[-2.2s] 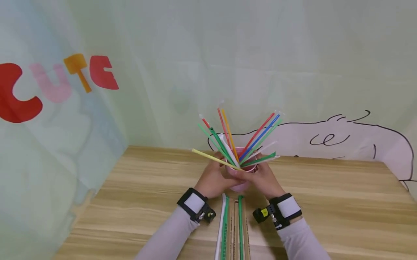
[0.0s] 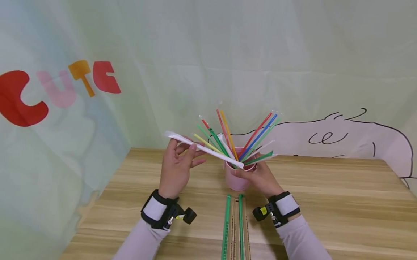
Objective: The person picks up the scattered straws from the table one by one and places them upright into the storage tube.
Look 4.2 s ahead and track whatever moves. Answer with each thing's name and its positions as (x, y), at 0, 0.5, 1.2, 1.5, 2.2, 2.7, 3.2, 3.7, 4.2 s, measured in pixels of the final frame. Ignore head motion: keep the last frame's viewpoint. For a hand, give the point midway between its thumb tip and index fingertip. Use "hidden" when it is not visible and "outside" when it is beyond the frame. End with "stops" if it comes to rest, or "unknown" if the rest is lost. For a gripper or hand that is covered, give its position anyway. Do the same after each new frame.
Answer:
white paper-wrapped straw: (205, 149) (222, 155) stops
brown paper-wrapped straw: (247, 230) (247, 230) (247, 230) (247, 230) (247, 230) (247, 230) (248, 231) (262, 232) (286, 162)
left hand: (188, 144) (210, 155) (234, 164) stops
right hand: (227, 161) (226, 161) (226, 161) (226, 160) (226, 160) (241, 203) (238, 226) (252, 216) (285, 155)

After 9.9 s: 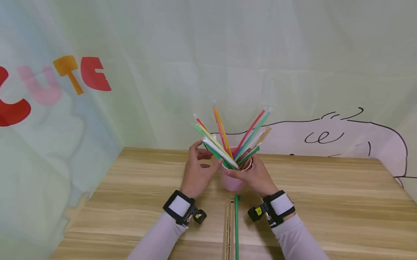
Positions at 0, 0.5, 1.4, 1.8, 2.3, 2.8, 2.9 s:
green wrapped straw: (237, 230) (237, 230) (237, 230) (237, 230) (237, 231) (260, 223) (267, 219)
left hand: (204, 150) (229, 163) stops
right hand: (222, 160) (220, 160) (222, 159) (235, 185) (228, 215) (246, 204) (255, 196)

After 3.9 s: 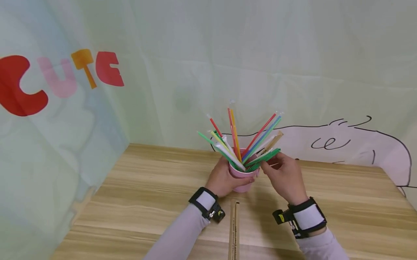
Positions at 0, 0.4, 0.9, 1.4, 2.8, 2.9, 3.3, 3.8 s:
brown paper-wrapped straw: (233, 232) (233, 232) (233, 232) (233, 232) (234, 233) (232, 233) (224, 230) (208, 165)
left hand: (240, 165) (239, 164) (241, 165) (240, 164) (226, 208) (226, 208) (222, 202) (183, 148)
right hand: (254, 159) (250, 167) (233, 163) stops

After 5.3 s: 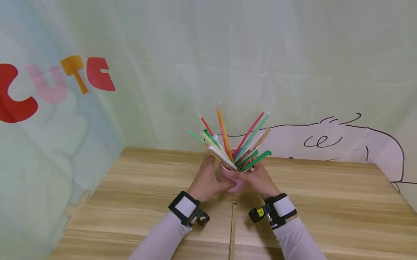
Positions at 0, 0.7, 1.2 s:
left hand: (221, 166) (233, 165) (232, 164)

